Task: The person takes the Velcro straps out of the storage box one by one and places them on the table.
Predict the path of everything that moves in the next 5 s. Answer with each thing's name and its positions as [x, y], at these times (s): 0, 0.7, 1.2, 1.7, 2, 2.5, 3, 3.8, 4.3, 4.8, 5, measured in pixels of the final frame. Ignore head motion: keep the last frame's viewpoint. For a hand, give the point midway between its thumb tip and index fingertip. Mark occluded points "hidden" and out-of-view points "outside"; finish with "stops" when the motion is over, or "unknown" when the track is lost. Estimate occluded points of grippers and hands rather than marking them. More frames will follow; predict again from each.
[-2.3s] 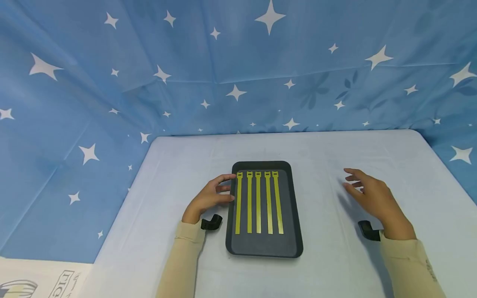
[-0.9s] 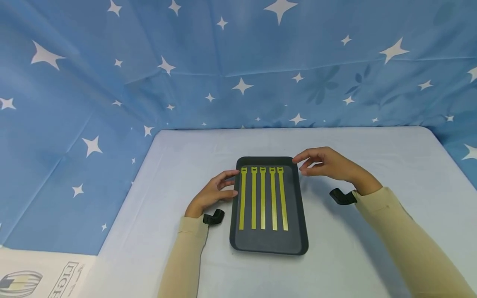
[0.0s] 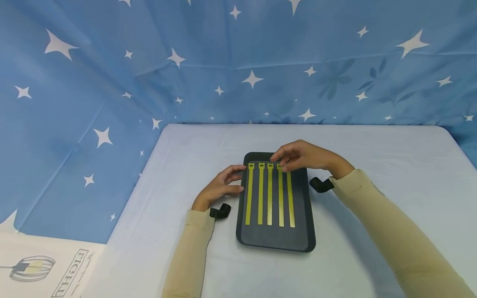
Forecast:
yellow Velcro strap: [250, 194] [250, 194] [250, 194] [249, 192] [248, 193] [246, 191] [250, 167] [279, 155] [301, 157] [319, 163] [324, 167]
right hand: [282, 165] [264, 170] [255, 177] [252, 180] [252, 183] [251, 180] [254, 163] [285, 158] [305, 159] [324, 167] [329, 171]

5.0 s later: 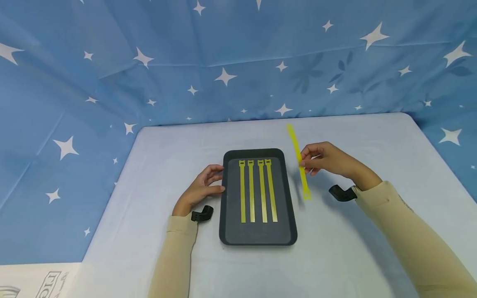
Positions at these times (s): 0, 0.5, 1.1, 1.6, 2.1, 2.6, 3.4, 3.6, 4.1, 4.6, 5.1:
yellow Velcro strap: [300, 161] [307, 176] [309, 187] [309, 191] [301, 199] stops
right hand: [305, 165] [310, 178] [311, 190] [313, 195] [318, 188] [315, 171] [305, 157] [301, 156] [293, 156] [285, 158] [277, 158]

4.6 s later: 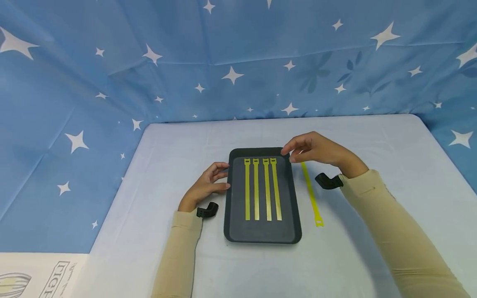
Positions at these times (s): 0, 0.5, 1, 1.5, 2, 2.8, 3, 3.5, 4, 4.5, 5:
yellow Velcro strap: [247, 190] [247, 190] [247, 190] [247, 190] [247, 190] [247, 190] [247, 190] [246, 189] [246, 189] [245, 188] [247, 170]
right hand: [291, 157] [283, 157] [273, 158] [262, 161] [254, 166] [248, 177] [249, 178] [248, 178] [248, 179] [247, 176] [248, 164]

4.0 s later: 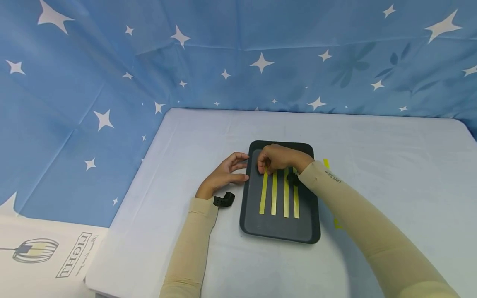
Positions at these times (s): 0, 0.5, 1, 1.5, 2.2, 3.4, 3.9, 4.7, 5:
yellow Velcro strap: [265, 184] [264, 183] [270, 165] [286, 153] [333, 154] [373, 186] [378, 198] [392, 219] [392, 219]
right hand: [269, 174] [268, 171] [272, 159] [286, 156] [326, 156] [358, 184] [359, 193] [362, 184] [351, 174]

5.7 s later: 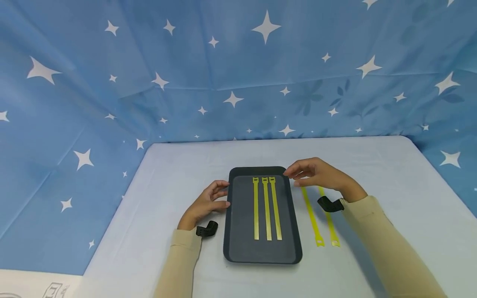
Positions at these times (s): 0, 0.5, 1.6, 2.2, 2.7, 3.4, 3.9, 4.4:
yellow Velcro strap: [256, 208] [256, 208] [256, 208] [256, 208] [255, 206] [250, 198] [248, 184] [253, 167]
right hand: [295, 180] [284, 176] [262, 183] [257, 192] [256, 195] [255, 193] [250, 182] [256, 168]

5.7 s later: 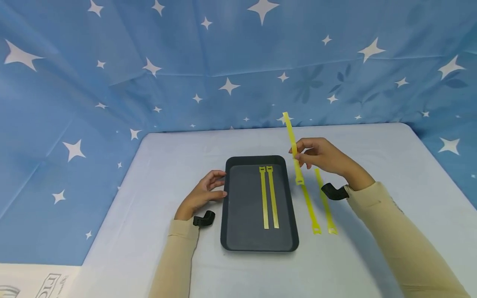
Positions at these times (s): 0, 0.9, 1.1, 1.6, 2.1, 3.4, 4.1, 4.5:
yellow Velcro strap: [294, 148] [325, 164] [330, 169] [338, 183] [340, 193] [341, 201] stops
right hand: [298, 158] [330, 164] [335, 167] [342, 181] [342, 193] [343, 185] [323, 176] [309, 173]

